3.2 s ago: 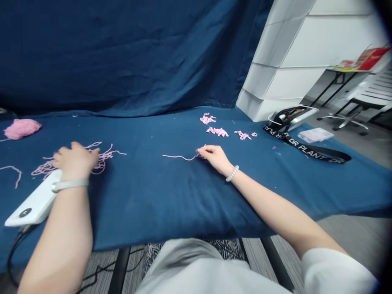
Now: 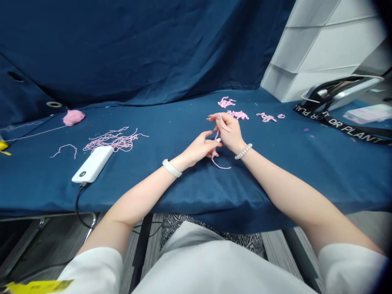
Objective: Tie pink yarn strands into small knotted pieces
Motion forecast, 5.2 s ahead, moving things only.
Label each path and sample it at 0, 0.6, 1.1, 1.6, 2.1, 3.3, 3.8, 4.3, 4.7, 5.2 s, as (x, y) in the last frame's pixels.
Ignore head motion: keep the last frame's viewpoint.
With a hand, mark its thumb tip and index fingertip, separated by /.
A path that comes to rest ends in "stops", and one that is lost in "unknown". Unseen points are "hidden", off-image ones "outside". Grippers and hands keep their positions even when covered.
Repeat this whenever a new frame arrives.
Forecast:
pink yarn strand: (213, 154) (206, 128) (202, 128) (204, 130) (203, 144) (202, 150) (204, 158) (201, 158) (201, 146) (203, 150)
left hand: (221, 140)/(217, 134) (184, 120)/(191, 132) (182, 125)/(183, 118) (185, 125)/(184, 120) (187, 125)/(188, 130) (203, 138)/(203, 138) (207, 144)/(213, 141) (207, 142)/(212, 143) (202, 137)/(201, 141) (205, 139)/(204, 143)
right hand: (217, 114)/(210, 119) (215, 126)/(216, 128) (223, 121)/(223, 125) (225, 109)/(225, 112) (215, 122)/(212, 125) (200, 137)/(202, 146) (198, 142)/(202, 153) (199, 143)/(202, 159) (207, 130)/(207, 138) (202, 137)/(202, 138)

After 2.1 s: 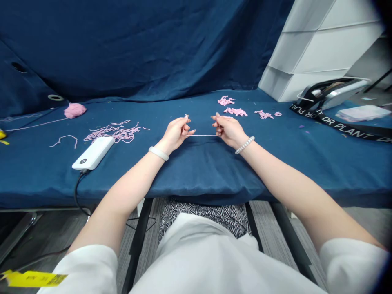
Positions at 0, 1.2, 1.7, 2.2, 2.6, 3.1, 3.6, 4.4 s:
pink yarn strand: (203, 136) (202, 139) (204, 146) (201, 145) (202, 135) (203, 140) (204, 141) (205, 159)
left hand: (188, 117)/(189, 122) (204, 126)/(203, 128) (208, 131)/(213, 130) (208, 129)/(212, 131) (203, 127)/(201, 131) (206, 128)/(204, 133) (209, 130)/(207, 135) (211, 141)/(211, 146)
right hand: (215, 115)/(212, 118) (201, 124)/(202, 136) (199, 130)/(203, 141) (200, 128)/(202, 147) (207, 119)/(207, 129) (203, 125)/(202, 127) (204, 126)/(207, 130) (205, 131)/(209, 140)

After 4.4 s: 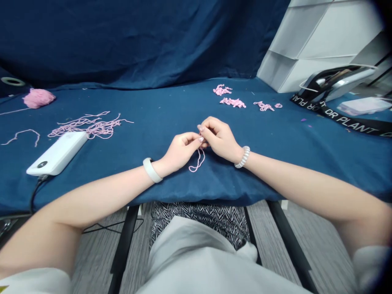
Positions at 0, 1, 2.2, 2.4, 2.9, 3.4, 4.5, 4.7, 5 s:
pink yarn strand: (198, 160) (193, 135) (200, 137) (196, 139) (195, 126) (196, 122) (196, 134) (198, 137) (197, 137)
left hand: (206, 137)/(206, 143) (197, 121)/(197, 124) (199, 124)/(197, 129) (201, 124)/(200, 127) (191, 120)/(190, 124) (188, 118)/(187, 123) (191, 121)/(187, 127) (197, 125)/(192, 131) (200, 128)/(194, 133)
right hand: (199, 125)/(204, 135) (196, 127)/(200, 128) (276, 47)/(273, 29) (197, 133)/(199, 127) (204, 127)/(200, 135) (201, 121)/(201, 126) (210, 127)/(211, 131) (208, 129)/(212, 132) (206, 129)/(204, 130)

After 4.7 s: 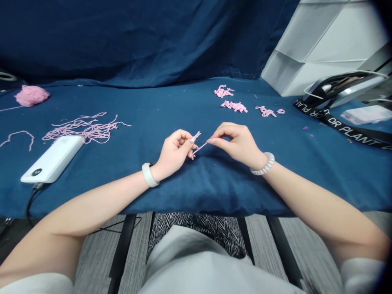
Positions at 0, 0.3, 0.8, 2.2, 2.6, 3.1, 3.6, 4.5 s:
pink yarn strand: (197, 149) (196, 150) (200, 154) (201, 160) (200, 157) (194, 142) (186, 138) (199, 152)
left hand: (196, 137)/(191, 142) (200, 141)/(193, 144) (203, 145)/(198, 147) (207, 150)/(202, 155) (206, 147)/(203, 148) (195, 137)/(195, 138) (181, 123)/(181, 125) (203, 146)/(199, 148)
right hand: (208, 141)/(212, 143) (205, 142)/(204, 141) (203, 139)/(204, 144) (201, 148)/(203, 148) (206, 134)/(211, 142) (196, 155)/(197, 158) (199, 153)/(201, 158) (209, 144)/(211, 149)

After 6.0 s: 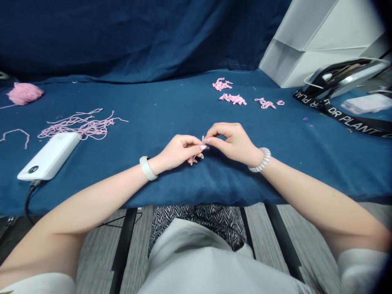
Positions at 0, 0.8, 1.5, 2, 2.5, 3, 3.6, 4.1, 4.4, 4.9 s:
right hand: (205, 140)/(208, 144) (205, 140)/(208, 146) (206, 133)/(204, 139) (202, 141)/(203, 145) (201, 138)/(206, 144) (204, 132)/(206, 142) (200, 138)/(205, 147) (200, 135)/(205, 144) (199, 132)/(205, 141) (198, 136)/(203, 141)

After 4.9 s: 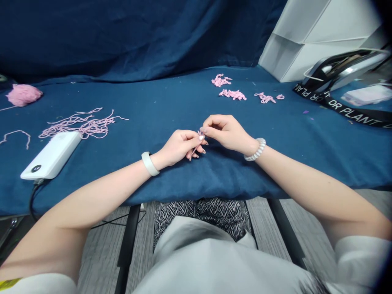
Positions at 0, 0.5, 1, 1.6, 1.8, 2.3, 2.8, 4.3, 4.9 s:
pink yarn strand: (200, 137) (201, 138) (205, 147) (207, 142) (206, 143) (205, 140) (201, 148) (209, 150) (208, 134)
left hand: (207, 138)/(206, 145) (208, 138)/(206, 144) (212, 152)/(207, 155) (211, 146)/(209, 144) (210, 153)/(210, 151) (210, 149)/(203, 147) (208, 149)/(203, 148) (209, 159)/(206, 157) (209, 142)/(210, 138)
right hand: (200, 130)/(204, 135) (204, 133)/(198, 131) (205, 151)/(198, 150) (205, 131)/(208, 134) (203, 134)/(207, 137) (203, 132)/(208, 136) (203, 134)/(208, 139) (200, 132)/(207, 138) (202, 132)/(208, 135)

